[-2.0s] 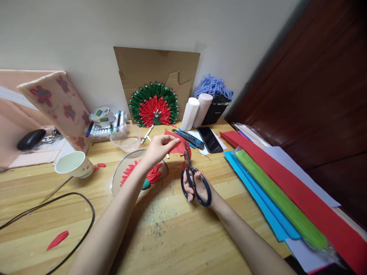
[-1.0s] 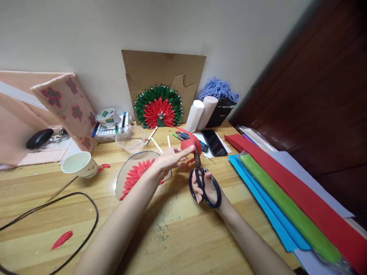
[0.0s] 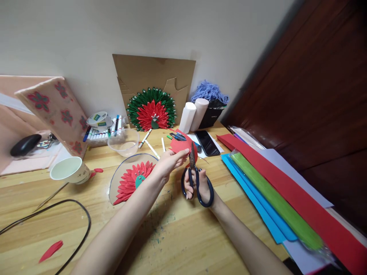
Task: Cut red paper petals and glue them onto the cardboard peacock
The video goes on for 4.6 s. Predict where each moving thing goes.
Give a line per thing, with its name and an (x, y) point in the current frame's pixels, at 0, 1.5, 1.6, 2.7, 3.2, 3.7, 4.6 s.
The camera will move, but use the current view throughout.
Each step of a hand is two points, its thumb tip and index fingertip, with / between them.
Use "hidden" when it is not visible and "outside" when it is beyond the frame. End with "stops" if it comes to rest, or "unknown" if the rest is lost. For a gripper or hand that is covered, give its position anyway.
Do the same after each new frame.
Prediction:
red paper sheet: (183, 144) (181, 142) (182, 143) (186, 149) (187, 147) (187, 151) (183, 154)
left hand: (192, 149)/(189, 156) (182, 144)/(179, 148) (183, 145)/(179, 150) (183, 153)/(178, 153) (181, 145)/(175, 150) (187, 146)/(182, 151) (186, 147)/(180, 152)
right hand: (203, 170)/(186, 180) (211, 178)/(187, 189) (211, 178)/(188, 189) (216, 178)/(192, 188) (204, 178)/(191, 187) (213, 175)/(188, 187) (202, 177)/(189, 185)

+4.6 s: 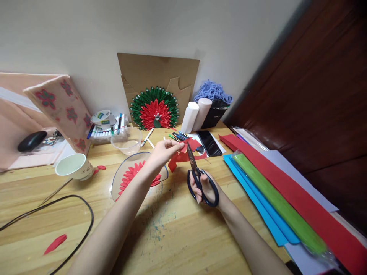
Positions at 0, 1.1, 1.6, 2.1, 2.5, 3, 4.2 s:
black-handled scissors: (198, 176) (203, 171) (216, 164) (216, 164) (219, 164) (195, 178) (194, 177)
red paper sheet: (186, 153) (181, 165) stops
small red paper petal: hidden (186, 152) (192, 170) (191, 166) (198, 158) (183, 145) (183, 146)
left hand: (189, 146)/(182, 151) (186, 152)/(184, 153) (199, 177)/(199, 165) (198, 173)/(197, 163) (203, 163)/(196, 165) (189, 148)/(182, 151) (187, 148)/(182, 151)
right hand: (204, 176)/(191, 184) (225, 163)/(194, 178) (195, 168)/(204, 167) (197, 165)/(205, 165) (202, 160)/(207, 162) (202, 167)/(183, 184) (194, 172)/(188, 182)

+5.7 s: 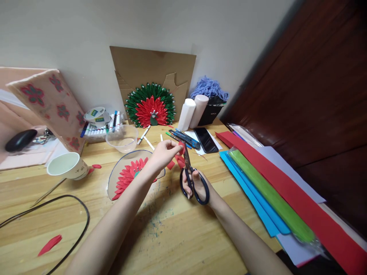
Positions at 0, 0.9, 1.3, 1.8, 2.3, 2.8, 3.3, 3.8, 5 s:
black-handled scissors: (191, 175) (189, 175) (190, 176) (190, 176) (190, 175) (190, 175) (194, 167) (167, 184) (167, 184)
small red paper petal: (181, 147) (179, 145) (182, 147) (184, 149) (183, 151) (183, 149) (171, 141) (149, 140) (132, 147)
left hand: (184, 147)/(181, 151) (180, 142)/(179, 147) (181, 146)/(181, 151) (182, 148)/(181, 152) (183, 150)/(182, 154) (184, 149)/(182, 154) (172, 138)/(172, 141) (148, 135)/(150, 136) (131, 149)/(136, 144)
right hand: (192, 171)/(184, 181) (189, 174)/(184, 180) (198, 175)/(182, 181) (197, 173)/(183, 182) (198, 172)/(183, 181) (189, 171)/(183, 180) (190, 168)/(194, 167) (151, 146)/(157, 141) (135, 149)/(135, 146)

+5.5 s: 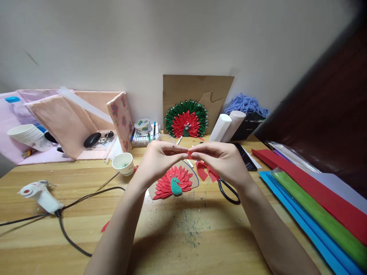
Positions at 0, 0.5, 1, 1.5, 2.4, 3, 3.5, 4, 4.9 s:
left hand: (190, 156)/(193, 150) (187, 155)/(189, 154) (187, 155)/(188, 154) (189, 155)/(188, 157) (192, 153)/(195, 150) (188, 150)/(192, 149) (190, 152)/(192, 151) (194, 154)/(197, 150) (195, 154)/(197, 150)
right hand: (193, 154)/(190, 152) (190, 155)/(187, 156) (192, 158)/(187, 157) (190, 159)/(188, 157) (195, 154)/(195, 150) (196, 150)/(194, 151) (194, 152)/(193, 152) (200, 154)/(196, 152) (197, 155)/(197, 151)

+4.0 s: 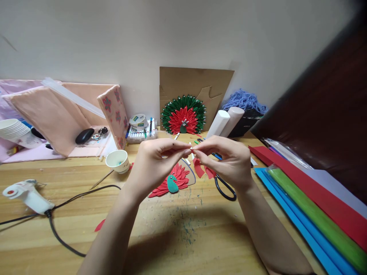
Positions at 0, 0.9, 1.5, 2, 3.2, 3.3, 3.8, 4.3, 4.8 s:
left hand: (191, 153)/(194, 149) (192, 154)/(194, 149) (188, 151)/(193, 150) (193, 153)/(195, 150) (193, 153)/(193, 157) (193, 153)/(192, 158) (192, 150)/(190, 149) (196, 154)/(197, 150) (196, 154)/(198, 142)

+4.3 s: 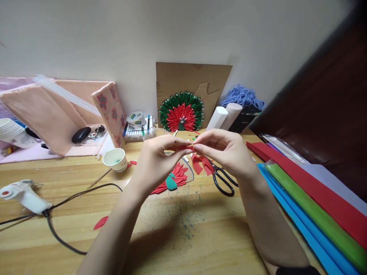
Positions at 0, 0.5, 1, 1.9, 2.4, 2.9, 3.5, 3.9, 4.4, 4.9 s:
small red paper petal: (191, 147) (191, 148) (191, 151) (188, 147) (188, 149) (187, 151) (186, 153) (187, 153) (187, 150) (190, 150)
left hand: (193, 151)/(194, 147) (193, 151)/(195, 139) (191, 151)/(194, 148) (186, 149)/(189, 146) (187, 153)/(187, 154) (185, 154)/(187, 154) (182, 155)/(191, 156) (190, 151)/(189, 158) (189, 152)/(190, 152) (190, 152)/(190, 154)
right hand: (195, 147)/(194, 145) (193, 149)/(193, 146) (195, 153)/(192, 150) (194, 147)/(189, 149) (194, 151)/(191, 152) (193, 155)/(189, 153) (194, 156)/(191, 160) (193, 161)/(188, 162) (191, 156)/(186, 149) (190, 151)/(190, 153)

